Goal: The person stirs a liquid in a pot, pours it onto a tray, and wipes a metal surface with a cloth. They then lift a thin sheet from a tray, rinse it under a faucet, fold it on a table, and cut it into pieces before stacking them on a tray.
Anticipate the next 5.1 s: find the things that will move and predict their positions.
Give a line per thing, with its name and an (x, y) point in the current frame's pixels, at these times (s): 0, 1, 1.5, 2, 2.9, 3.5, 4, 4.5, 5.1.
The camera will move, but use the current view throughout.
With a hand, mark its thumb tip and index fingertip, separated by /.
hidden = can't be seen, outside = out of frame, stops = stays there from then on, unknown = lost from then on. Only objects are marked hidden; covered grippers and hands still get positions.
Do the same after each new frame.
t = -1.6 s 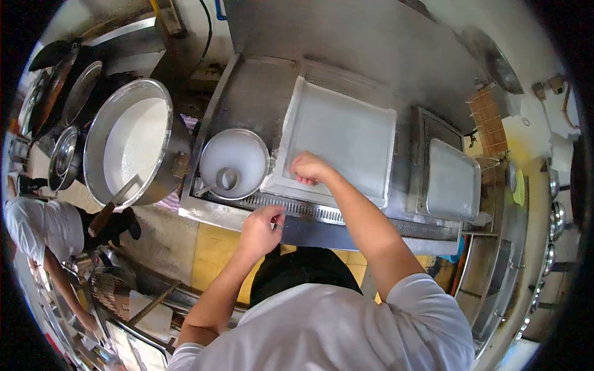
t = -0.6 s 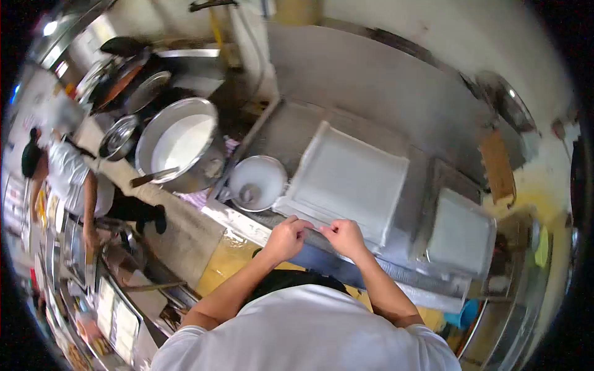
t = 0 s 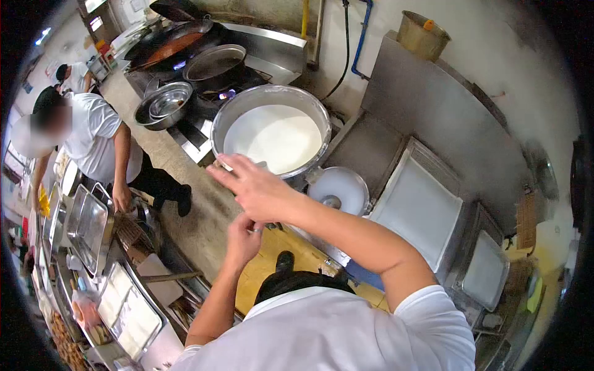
long ladle with wooden handle: (232, 173) (283, 156) (306, 149) (301, 162) (291, 158) (304, 162) (314, 148) (296, 162) (299, 151)
left hand: (262, 221)/(262, 215) (269, 178)/(267, 169) (270, 178)/(267, 170) (270, 177)/(267, 170) (269, 177)/(266, 170) (268, 177)/(266, 170) (269, 178)/(266, 172) (270, 177)/(268, 172) (277, 179)/(270, 171)
right hand: (235, 192)/(217, 169) (313, 168)/(316, 167) (321, 169)/(322, 165) (317, 162)/(317, 162) (303, 175)/(306, 171) (323, 163)/(328, 163) (333, 153)/(339, 156) (307, 167)/(319, 176) (338, 187)/(338, 196)

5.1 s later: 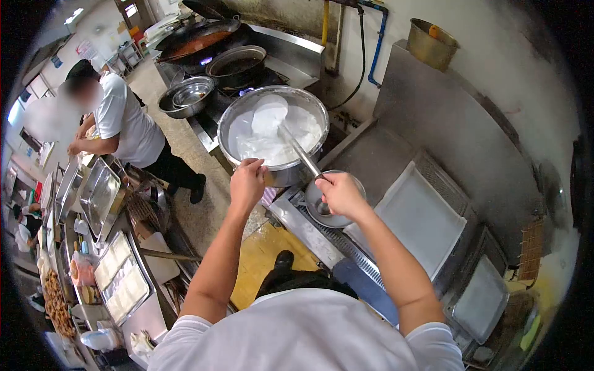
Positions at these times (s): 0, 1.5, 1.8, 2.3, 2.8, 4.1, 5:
long ladle with wooden handle: (297, 148) (275, 94) (253, 91) (213, 104) (208, 129) (249, 162) (249, 162)
small metal dipper cup: (323, 206) (327, 197) (353, 160) (290, 101) (286, 107) (356, 150) (440, 227)
left hand: (266, 169)/(262, 162) (273, 81)/(271, 74) (245, 79)/(242, 73) (212, 94)/(208, 91) (216, 114)/(214, 115) (304, 193)/(305, 185) (369, 251)/(369, 245)
right hand: (318, 182)/(319, 191) (318, 195)/(316, 196) (336, 168)/(333, 170) (303, 112)/(304, 113) (293, 120)/(296, 121) (370, 166)/(371, 176) (437, 239)/(434, 243)

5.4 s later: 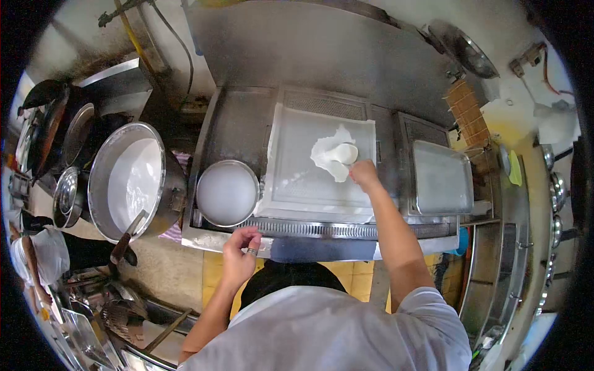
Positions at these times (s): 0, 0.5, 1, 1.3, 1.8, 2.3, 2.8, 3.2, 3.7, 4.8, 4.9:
small metal dipper cup: (344, 154) (346, 170) (344, 143) (357, 123) (378, 152) (371, 157) (328, 162) (239, 199) (219, 207) stops
left hand: (258, 238)/(256, 230) (237, 236)/(236, 229) (256, 223)/(254, 216) (293, 209)/(290, 197) (320, 164)/(299, 147) (306, 165)/(294, 148) (232, 206)/(231, 203) (240, 239)/(235, 232) (250, 299)/(242, 295) outside outside
right hand: (351, 168)/(350, 173) (357, 189)/(358, 190) (357, 159)/(358, 155) (362, 149)/(360, 136) (377, 186)/(374, 172) (373, 191)/(371, 173) (339, 195)/(332, 185) (250, 216)/(246, 217) (247, 240)/(245, 239) outside outside

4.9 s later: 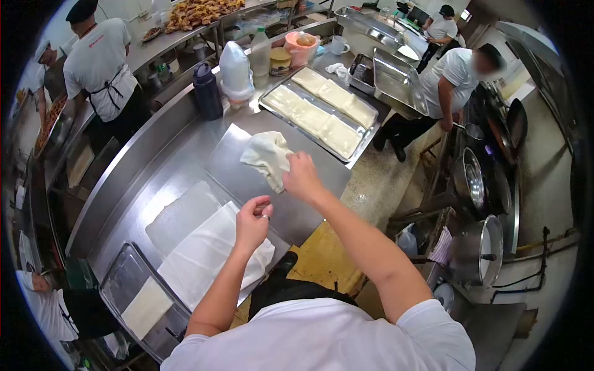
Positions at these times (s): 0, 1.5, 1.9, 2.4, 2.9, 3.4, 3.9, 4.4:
steel steamer lid: (255, 181) (405, 357) outside outside (430, 363) (432, 363) (427, 362) (429, 366)
crumpled off-white rag: (267, 156) (426, 363) outside outside (445, 369) (445, 368) (439, 368) (441, 370)
left hand: (270, 207)/(267, 199) (415, 370)/(422, 367) outside/(432, 368) (444, 345)/(448, 342) (448, 333)/(451, 330) (448, 331)/(451, 328) (449, 338)/(453, 336) (429, 346)/(433, 342)
right hand: (286, 171)/(289, 161) outside outside outside outside (448, 370)/outside (443, 369)/outside (427, 361)/(434, 361)

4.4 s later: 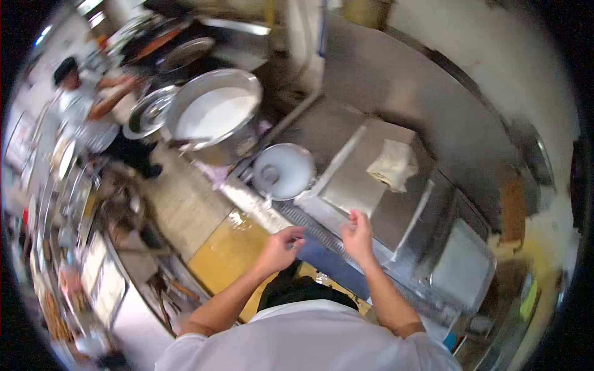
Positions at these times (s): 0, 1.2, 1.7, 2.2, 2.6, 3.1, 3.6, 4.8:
white steaming cloth: outside outside outside outside outside outside outside (494, 278)
left hand: (303, 241)/(303, 230) outside outside outside outside outside outside (452, 284)/(449, 280)
right hand: (345, 225)/(352, 212) outside outside (191, 360)/(190, 361) (223, 338)/(223, 339) (326, 337)/(325, 338) (407, 366)/(417, 353) (461, 298)/(468, 286)

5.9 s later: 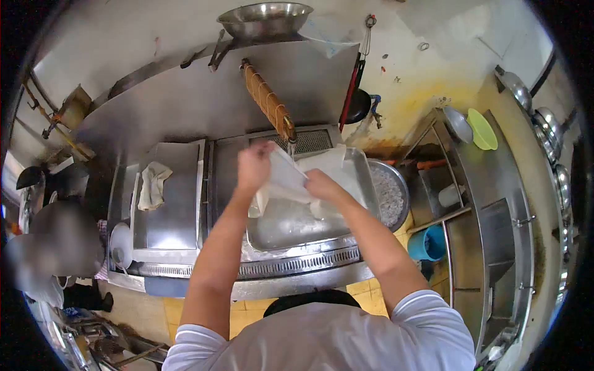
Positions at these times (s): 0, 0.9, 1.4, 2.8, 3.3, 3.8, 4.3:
white steaming cloth: (295, 181) (296, 182) (278, 182) (274, 191) (269, 189) (277, 193) (278, 188)
left hand: (267, 152)/(268, 146) (267, 162)/(272, 152) (244, 151)/(247, 144) (221, 168)/(224, 157) (204, 156)/(205, 149) (224, 171)/(231, 157) (190, 162)/(193, 165)
right hand: (306, 186)/(303, 183) (295, 175)/(289, 172) (309, 178)/(304, 175) (318, 175)/(313, 172) (325, 174)/(321, 170) (320, 177)/(313, 171) (355, 168)/(352, 166)

